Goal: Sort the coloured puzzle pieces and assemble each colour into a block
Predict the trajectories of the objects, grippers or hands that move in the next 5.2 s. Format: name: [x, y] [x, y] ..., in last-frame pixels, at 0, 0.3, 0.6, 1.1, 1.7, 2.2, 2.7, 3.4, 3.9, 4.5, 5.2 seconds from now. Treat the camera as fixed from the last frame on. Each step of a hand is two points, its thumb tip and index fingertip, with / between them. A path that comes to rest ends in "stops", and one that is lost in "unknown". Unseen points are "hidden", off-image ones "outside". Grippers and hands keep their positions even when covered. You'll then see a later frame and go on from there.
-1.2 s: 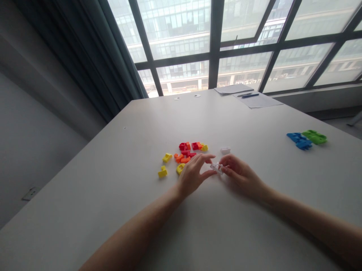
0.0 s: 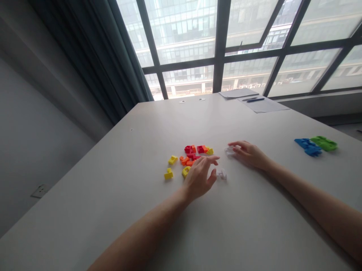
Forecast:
small white puzzle piece: [221, 174] [221, 174] [221, 174] [221, 174] [220, 173] [221, 173] [218, 164] [220, 166] hidden hidden hidden
flat white puzzle piece: hidden hidden hidden hidden hidden hidden hidden hidden [224, 172] [228, 176] [225, 157]
left hand: [214, 170]/[219, 160] [213, 170]/[220, 161] [213, 171]/[221, 161] [213, 171]/[221, 161] [218, 178]/[219, 167] [217, 176]/[216, 172] [214, 168]/[212, 166] [218, 171]/[213, 167] [217, 172]/[224, 167] [224, 178]/[229, 173] [224, 163]/[226, 154]
right hand: [233, 148]/[228, 146] [231, 153]/[228, 148] [230, 155]/[228, 150] [232, 155]/[228, 150] [232, 154]/[228, 149] [233, 154]/[226, 149] [228, 161]/[224, 154] [223, 164]/[220, 165] [237, 149]/[231, 145] [234, 156]/[228, 146] [235, 156]/[228, 151]

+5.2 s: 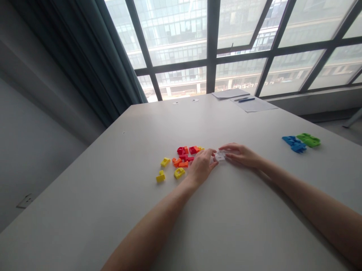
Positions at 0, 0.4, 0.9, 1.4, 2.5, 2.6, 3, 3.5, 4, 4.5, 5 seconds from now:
white puzzle piece: [221, 156] [221, 157] [221, 156] [221, 157] [221, 157] [221, 157] [221, 157] [220, 157] [238, 158] [275, 145] [274, 145]
left hand: [216, 163]/[217, 155] [217, 164]/[217, 155] [218, 164]/[217, 155] [217, 161]/[219, 159] [204, 191]/[210, 188] stops
right hand: [225, 156]/[219, 151] [225, 156]/[220, 151] [227, 153]/[221, 149] [233, 149]/[227, 149] [227, 175]/[224, 178] [226, 175]/[223, 179] [224, 166]/[221, 152] [220, 162]/[213, 153] [240, 162]/[232, 153] [277, 150]/[266, 138] [268, 145]/[256, 135]

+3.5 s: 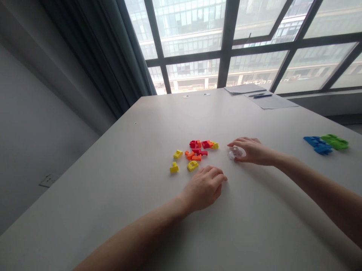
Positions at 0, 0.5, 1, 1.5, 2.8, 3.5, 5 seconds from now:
white puzzle piece: [235, 153] [256, 154] [297, 144] stops
yellow ring-shaped puzzle piece: [192, 166] [192, 166] [192, 166] [192, 166] [192, 166] [218, 173] [221, 172]
left hand: [220, 185]/[227, 183] [220, 184]/[227, 183] [220, 184]/[227, 183] [220, 184]/[227, 182] [202, 165]/[190, 161] [218, 175]/[216, 173] [221, 177]/[216, 172]
right hand: [235, 158]/[227, 148] [257, 159]/[248, 149] [298, 150]/[285, 137] [288, 143]/[276, 133] [242, 153]/[235, 145] [230, 166]/[227, 164] [226, 176]/[224, 170]

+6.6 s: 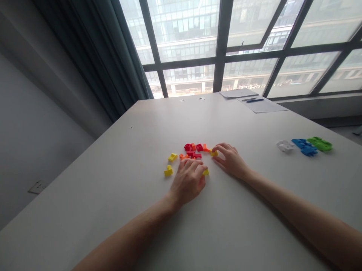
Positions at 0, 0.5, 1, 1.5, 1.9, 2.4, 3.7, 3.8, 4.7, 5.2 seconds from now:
small yellow puzzle piece: [214, 153] [214, 152] [223, 150] [222, 150] [228, 152] [233, 152] hidden hidden hidden hidden
yellow notched puzzle piece: [173, 157] [173, 157] [172, 157] [172, 156] [194, 157] [211, 168] [231, 151] [231, 153] [227, 158] [226, 158]
left hand: [202, 175]/[208, 170] [202, 173]/[207, 169] [185, 158]/[188, 152] [174, 157]/[171, 156] [194, 159]/[195, 154] [212, 176]/[207, 167] [203, 173]/[206, 164] [203, 173]/[207, 164] [205, 175]/[208, 165] [205, 175]/[208, 165]
right hand: [214, 157]/[212, 153] [217, 154]/[215, 151] [226, 150]/[223, 148] [226, 151]/[223, 150] [232, 153]/[232, 157] [221, 172]/[218, 166] [234, 153]/[233, 149] [234, 155]/[232, 150] [230, 160]/[228, 156] [230, 160]/[226, 158]

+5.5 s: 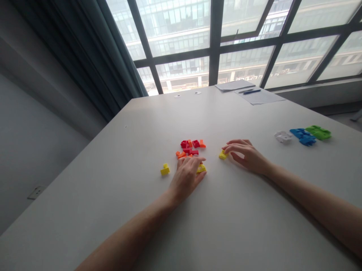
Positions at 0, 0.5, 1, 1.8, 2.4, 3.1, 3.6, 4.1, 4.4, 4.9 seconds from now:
yellow ring-shaped puzzle piece: [201, 169] [201, 168] [201, 168] [203, 169] [204, 169] [212, 172] [228, 162] [227, 159] [227, 159] [226, 156]
left hand: [203, 171]/[206, 162] [203, 171]/[206, 162] [204, 172]/[206, 162] [206, 173]/[206, 163] [208, 174]/[207, 162] [210, 178]/[215, 168] [207, 177]/[216, 172] stops
right hand: [230, 154]/[225, 156] [228, 159]/[219, 154] [228, 158]/[218, 151] [238, 146]/[231, 143] [221, 166]/[221, 163] [218, 174]/[218, 172] [233, 165]/[229, 162] [229, 163]/[224, 155] [229, 162]/[223, 153] [228, 159]/[222, 147]

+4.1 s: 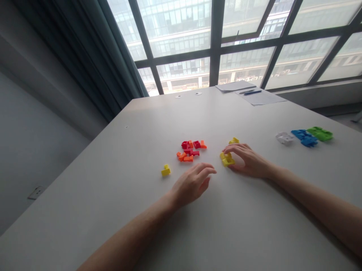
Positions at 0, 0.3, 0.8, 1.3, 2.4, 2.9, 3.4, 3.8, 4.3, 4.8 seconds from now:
right hand: [230, 165]/[224, 156] [230, 163]/[224, 154] [229, 160]/[222, 148] [228, 161]/[224, 151] [226, 169]/[220, 165] [225, 170]/[219, 164] [227, 169]/[225, 165] [228, 168]/[219, 162] [225, 167]/[220, 159] [229, 163]/[225, 160]

